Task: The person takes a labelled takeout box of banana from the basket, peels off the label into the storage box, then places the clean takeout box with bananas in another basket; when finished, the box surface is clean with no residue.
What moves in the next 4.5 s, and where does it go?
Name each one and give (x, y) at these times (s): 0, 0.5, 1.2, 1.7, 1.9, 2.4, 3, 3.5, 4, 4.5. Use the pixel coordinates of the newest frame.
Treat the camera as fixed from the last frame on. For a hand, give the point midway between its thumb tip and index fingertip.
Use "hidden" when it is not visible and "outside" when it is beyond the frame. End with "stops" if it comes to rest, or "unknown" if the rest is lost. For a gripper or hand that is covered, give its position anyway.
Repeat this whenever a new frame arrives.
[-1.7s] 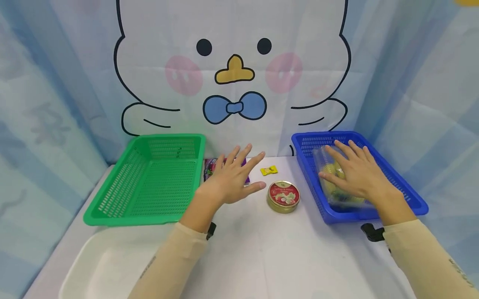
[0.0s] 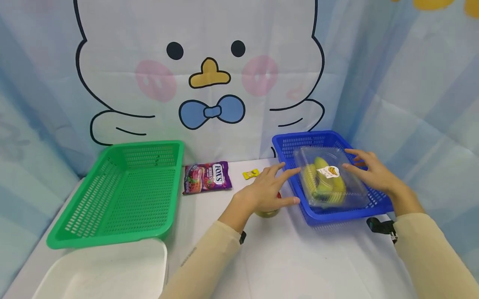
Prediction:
clear plastic takeout box of bananas: (329, 177) (329, 177) (329, 177) (330, 175) (329, 176) (330, 172) (328, 172) (333, 165) (333, 157) (322, 154)
white label sticker with banana picture: (329, 172) (329, 172) (329, 172) (327, 172) (326, 172) (325, 169) (325, 169) (328, 162) (331, 153) (320, 149)
left hand: (300, 183) (306, 181) (303, 187) (302, 188) (302, 188) (303, 187) (303, 187) (302, 187) (290, 184) (266, 184)
right hand: (344, 157) (344, 159) (347, 164) (346, 165) (345, 165) (346, 165) (347, 166) (352, 158) (357, 149) (348, 144)

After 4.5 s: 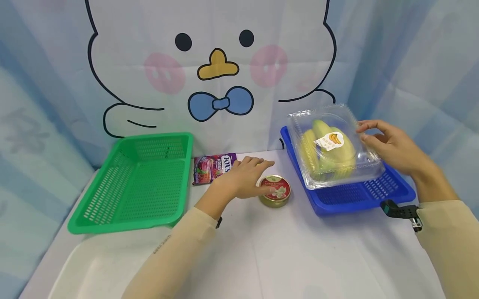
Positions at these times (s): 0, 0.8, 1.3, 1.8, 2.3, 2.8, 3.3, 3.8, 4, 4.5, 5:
clear plastic takeout box of bananas: (334, 147) (297, 159) (279, 179) (260, 204) (248, 222) (242, 231) (239, 231) (242, 232) (243, 230) (242, 224) (242, 226)
white label sticker with banana picture: (330, 141) (295, 150) (276, 172) (259, 195) (247, 219) (247, 228) (246, 227) (247, 226) (248, 225) (250, 219) (249, 220)
left hand: (275, 176) (238, 171) (222, 173) (211, 182) (206, 200) (211, 219) (213, 229) stops
right hand: (359, 136) (323, 142) (302, 156) (280, 175) (261, 191) (253, 198) (245, 196) (252, 200) (260, 201) (273, 218) (274, 224)

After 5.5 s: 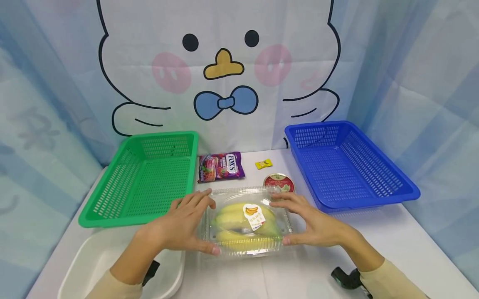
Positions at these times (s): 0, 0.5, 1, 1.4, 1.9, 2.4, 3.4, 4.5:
white label sticker with banana picture: (254, 216) (254, 215) (254, 215) (255, 217) (257, 218) (257, 220) (252, 212) (237, 180)
left hand: (219, 228) (227, 221) (254, 214) (261, 221) (265, 223) (264, 223) (260, 220) (236, 190)

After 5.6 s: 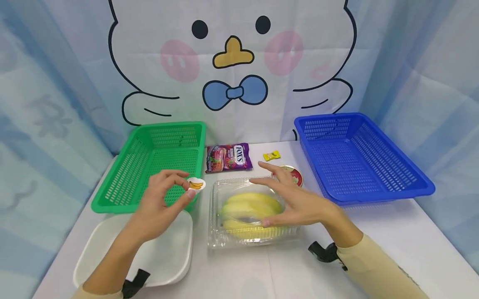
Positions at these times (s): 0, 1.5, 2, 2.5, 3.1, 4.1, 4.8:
white label sticker with banana picture: (195, 184) (145, 220) (142, 223) (141, 225) (143, 225) (151, 240) (149, 247)
left hand: (193, 193) (144, 227) (140, 230) (139, 234) (140, 232) (149, 239) (152, 248)
right hand: (255, 201) (168, 241) (160, 252) (168, 249) (170, 248) (174, 247) (174, 246)

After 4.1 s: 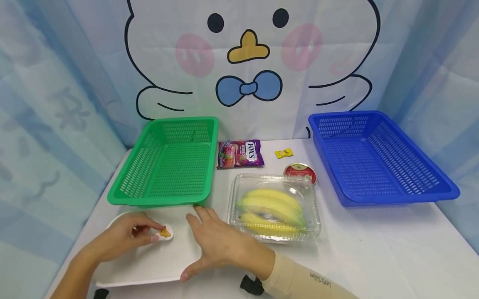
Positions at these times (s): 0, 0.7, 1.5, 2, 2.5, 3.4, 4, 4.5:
left hand: (162, 233) (165, 242) (162, 242) (161, 241) (160, 241) (169, 230) (177, 231) (188, 228)
right hand: (187, 242) (187, 241) (187, 242) (186, 242) (187, 241) (242, 209) (272, 198) (285, 196)

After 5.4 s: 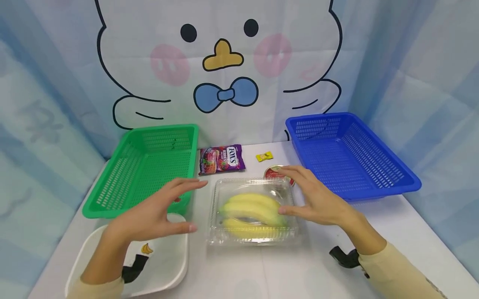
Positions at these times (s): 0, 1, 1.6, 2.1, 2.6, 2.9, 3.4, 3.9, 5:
clear plastic takeout box of bananas: (254, 213) (254, 213) (255, 212) (253, 212) (251, 204) (246, 188) (229, 177) (202, 165) (148, 154)
left hand: (205, 204) (228, 219) (229, 221) (230, 218) (227, 209) (221, 197) (201, 186) (172, 176) (119, 165)
right hand: (279, 190) (283, 206) (286, 212) (285, 211) (284, 204) (281, 190) (265, 178) (238, 166) (184, 155)

